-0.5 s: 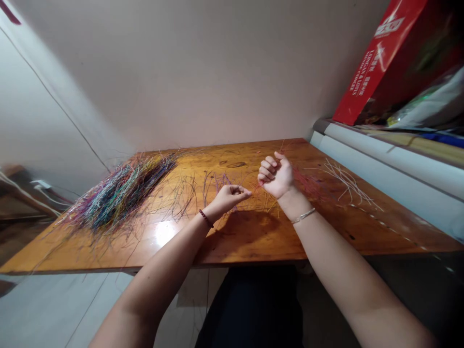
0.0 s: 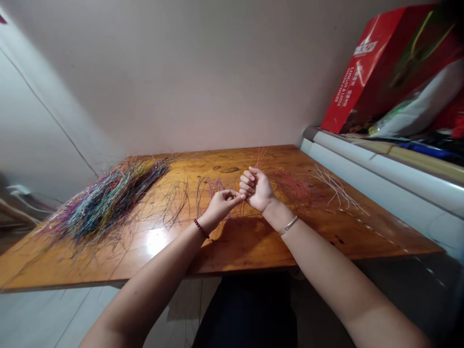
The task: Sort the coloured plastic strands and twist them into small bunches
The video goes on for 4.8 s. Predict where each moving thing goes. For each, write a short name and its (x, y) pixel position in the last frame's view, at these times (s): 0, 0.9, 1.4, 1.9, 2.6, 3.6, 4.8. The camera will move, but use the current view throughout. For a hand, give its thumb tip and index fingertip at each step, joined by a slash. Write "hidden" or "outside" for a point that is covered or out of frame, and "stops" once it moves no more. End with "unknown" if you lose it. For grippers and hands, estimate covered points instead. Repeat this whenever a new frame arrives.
small bunch of red strands: (249, 184) (249, 188) (235, 200) (229, 205) (271, 187) (238, 189) hidden
few thin dark strands: (238, 197) (231, 188) (225, 183) (224, 183) (188, 180) (216, 175) (203, 180)
left hand: (246, 196)/(241, 200) (238, 188)/(235, 196) (226, 180)/(230, 184) (227, 183)/(230, 185) (189, 167)/(188, 177) (218, 176)/(221, 180) (198, 168)/(209, 177)
right hand: (247, 169)/(255, 181) (244, 171)/(254, 183) (227, 188)/(242, 199) (223, 194)/(239, 206) (264, 164)/(270, 183) (234, 181)/(244, 192) unknown

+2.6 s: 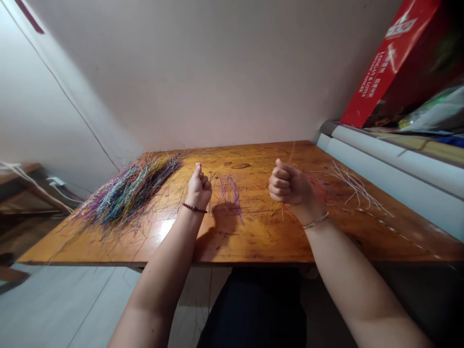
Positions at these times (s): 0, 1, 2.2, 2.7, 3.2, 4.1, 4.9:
small bunch of red strands: (284, 182) (250, 181) hidden hidden hidden (304, 185) (304, 185)
few thin dark strands: (201, 174) (228, 169) (215, 175) (214, 175) (215, 174) (239, 181) (229, 181)
left hand: (202, 162)/(201, 172) (230, 170)/(232, 175) (210, 163)/(221, 171) (209, 163)/(221, 171) (212, 165)/(221, 171) (239, 177)/(243, 186) (223, 173)/(228, 179)
right hand: (277, 159)/(283, 178) (246, 175)/(255, 186) unknown

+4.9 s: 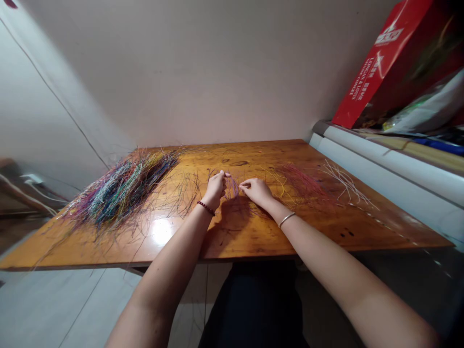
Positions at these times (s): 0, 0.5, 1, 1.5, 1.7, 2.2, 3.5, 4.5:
few thin dark strands: (229, 178) (237, 176) (241, 177) (259, 164) (243, 175) (292, 153) (291, 173) hidden
left hand: (224, 170)/(229, 176) (239, 174)/(242, 181) (243, 176)/(245, 184) (242, 176)/(245, 185) (242, 175)/(243, 184) (239, 173)/(240, 182) (231, 177)/(236, 181) (182, 195)/(190, 192)
right hand: (240, 186)/(239, 187) (243, 172)/(237, 174) (242, 173)/(241, 177) (260, 160)/(259, 164) (244, 171)/(244, 173) (288, 148)/(280, 151) (292, 174)/(294, 176) (289, 163)/(291, 169)

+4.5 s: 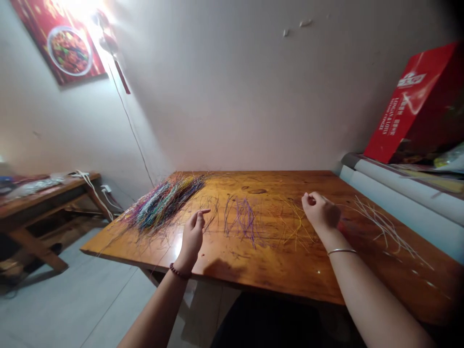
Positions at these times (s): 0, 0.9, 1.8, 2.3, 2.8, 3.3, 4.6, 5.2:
bunch of pale green, white and yellow strands: hidden hidden hidden hidden (166, 196) (157, 190) (85, 142) (32, 155)
left hand: (203, 213)/(210, 212) (206, 213)/(208, 219) (160, 217)/(154, 214) (160, 200)/(160, 199) (178, 198)/(169, 199) (159, 188)/(158, 189) (90, 146)/(98, 150) (34, 152)/(59, 164)

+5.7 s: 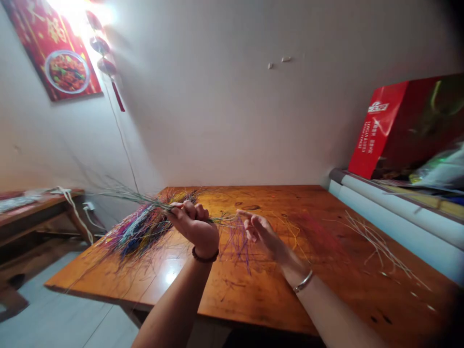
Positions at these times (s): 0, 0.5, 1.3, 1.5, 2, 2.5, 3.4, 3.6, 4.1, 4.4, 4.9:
bunch of pale green, white and yellow strands: (174, 209) (197, 207) (244, 212) (248, 214) (254, 218) (250, 216) (256, 220) (258, 223) (250, 214) stops
left hand: (176, 203)/(183, 211) (198, 202)/(201, 206) (259, 216)/(256, 220) (264, 221)/(263, 224) (268, 225)/(262, 233) (264, 221)/(256, 229) (270, 227)/(262, 234) (273, 233)/(265, 239) (259, 215)/(260, 220) (253, 211)/(253, 217) (255, 211)/(255, 219)
right hand: (248, 221)/(235, 214) (260, 208)/(257, 210) (270, 205)/(264, 208) (269, 204)/(263, 207) (274, 202)/(269, 202) (266, 205)/(260, 208) (289, 197)/(284, 197) (297, 195)/(293, 196) (289, 200)/(287, 203) (275, 201)/(275, 210) (268, 209)/(264, 207)

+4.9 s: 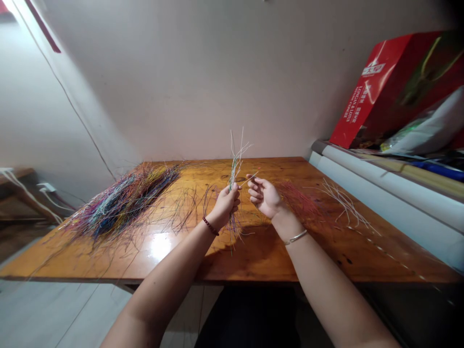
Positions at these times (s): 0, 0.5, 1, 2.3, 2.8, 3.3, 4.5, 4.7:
bunch of pale green, white and yellow strands: (231, 186) (234, 184) (232, 180) (243, 184) (242, 184) (238, 183) (242, 186) (242, 187)
left hand: (240, 183)/(240, 191) (233, 180)/(242, 190) (236, 182)/(237, 188) (246, 189)/(249, 192) (244, 188)/(248, 193) (242, 188)/(245, 192) (245, 190)/(247, 198) (244, 190)/(248, 197)

